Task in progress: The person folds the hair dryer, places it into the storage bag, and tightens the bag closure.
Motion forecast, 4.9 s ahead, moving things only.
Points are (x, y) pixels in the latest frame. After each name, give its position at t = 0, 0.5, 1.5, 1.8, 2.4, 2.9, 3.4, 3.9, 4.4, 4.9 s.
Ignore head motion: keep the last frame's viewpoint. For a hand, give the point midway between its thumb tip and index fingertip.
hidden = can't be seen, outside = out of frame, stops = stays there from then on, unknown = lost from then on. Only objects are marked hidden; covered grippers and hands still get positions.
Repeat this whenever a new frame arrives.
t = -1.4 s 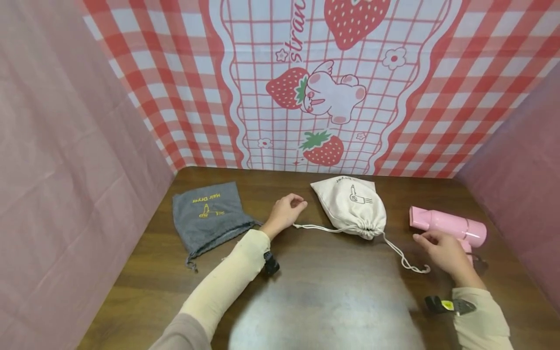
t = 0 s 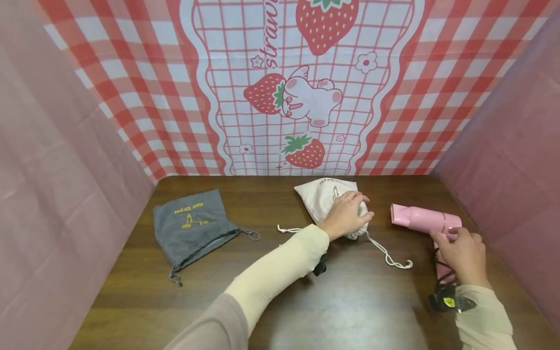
pink folding hair dryer with black cord: (433, 225) (433, 225) (423, 226) (416, 221) (402, 218) (388, 221) (381, 223) (373, 228) (368, 232) (366, 231)
left hand: (374, 207) (379, 213) (381, 215) (380, 210) (377, 203) (378, 212) (379, 222) (382, 222) (379, 220) (377, 218)
right hand: (446, 231) (447, 239) (434, 243) (427, 240) (415, 238) (404, 241) (400, 240) (394, 241) (389, 244) (387, 238)

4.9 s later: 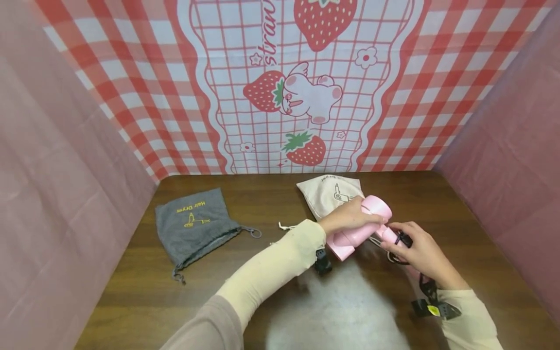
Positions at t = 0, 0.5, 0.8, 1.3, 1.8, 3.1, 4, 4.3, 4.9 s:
pink folding hair dryer with black cord: (367, 227) (362, 225) (354, 224) (331, 221) (304, 219) (273, 223) (272, 223) (274, 224) (281, 224)
left hand: (378, 215) (373, 210) (365, 210) (343, 206) (316, 203) (281, 204) (276, 201) stops
right hand: (388, 235) (392, 246) (384, 246) (363, 242) (337, 235) (305, 231) (301, 228) (302, 228) (302, 222)

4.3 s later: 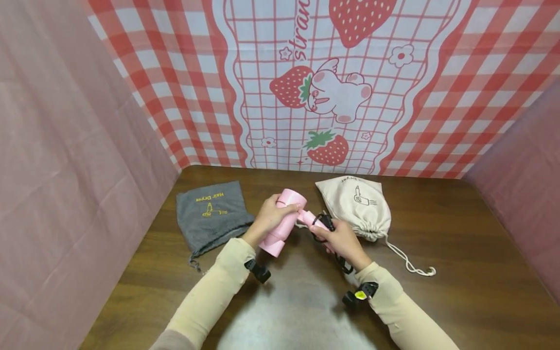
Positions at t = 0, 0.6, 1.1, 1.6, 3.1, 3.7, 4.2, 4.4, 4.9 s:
left hand: (297, 199) (299, 197) (297, 197) (297, 200) (288, 199) (287, 202) (291, 206) (293, 207) (287, 208)
right hand: (320, 229) (320, 223) (317, 217) (318, 219) (311, 224) (312, 230) (315, 226) stops

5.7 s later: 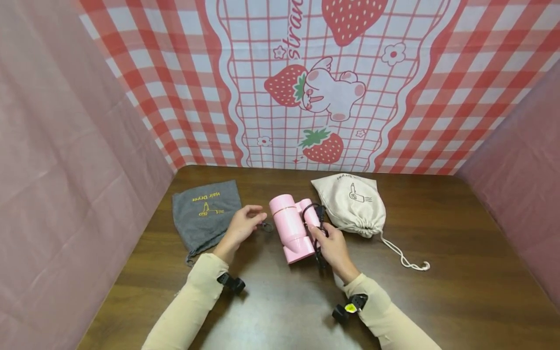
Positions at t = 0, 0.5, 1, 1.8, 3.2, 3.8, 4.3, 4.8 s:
pink folding hair dryer with black cord: (295, 228) (297, 229) (297, 229) (296, 228) (294, 229) (287, 236) (283, 246) (283, 248)
gray drawstring storage bag: (208, 214) (208, 214) (209, 213) (209, 214) (220, 226) (231, 232) (244, 231) (249, 231)
left hand: (270, 211) (250, 211) (239, 216) (237, 226) (249, 215) (262, 207) (273, 207) (284, 216)
right hand: (316, 225) (319, 226) (318, 226) (318, 224) (316, 225) (308, 233) (302, 242) (300, 243)

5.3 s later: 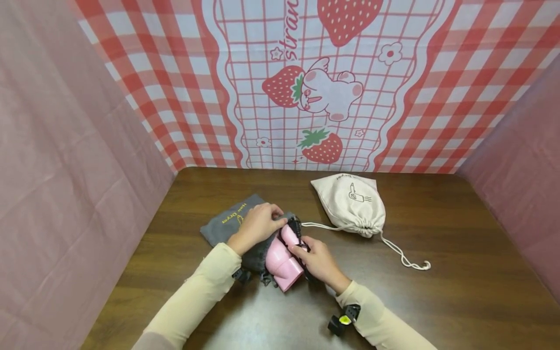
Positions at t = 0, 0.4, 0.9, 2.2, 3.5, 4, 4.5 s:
gray drawstring storage bag: (247, 232) (252, 231) (267, 225) (264, 219) (272, 227) (274, 230) (276, 233)
left hand: (290, 217) (295, 212) (299, 229) (283, 239) (304, 241) (304, 236) (307, 237)
right hand: (297, 246) (295, 245) (299, 245) (304, 240) (290, 239) (299, 250) (313, 245)

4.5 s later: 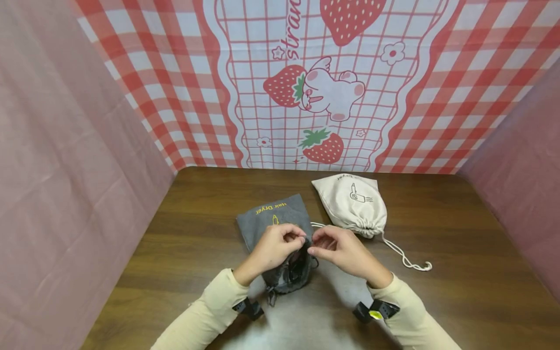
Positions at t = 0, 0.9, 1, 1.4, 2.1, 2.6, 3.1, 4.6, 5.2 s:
pink folding hair dryer with black cord: hidden hidden hidden (288, 256) (283, 248) (281, 246) (280, 243) hidden (281, 235)
gray drawstring storage bag: (277, 234) (277, 234) (277, 233) (280, 227) (286, 221) (284, 219) (282, 217) (280, 236) (281, 216)
left hand: (309, 238) (301, 248) (297, 248) (281, 248) (266, 247) (266, 241) (269, 241) (240, 270) (245, 232)
right hand: (315, 246) (318, 234) (319, 234) (327, 232) (339, 233) (327, 224) (325, 227) (343, 269) (350, 224)

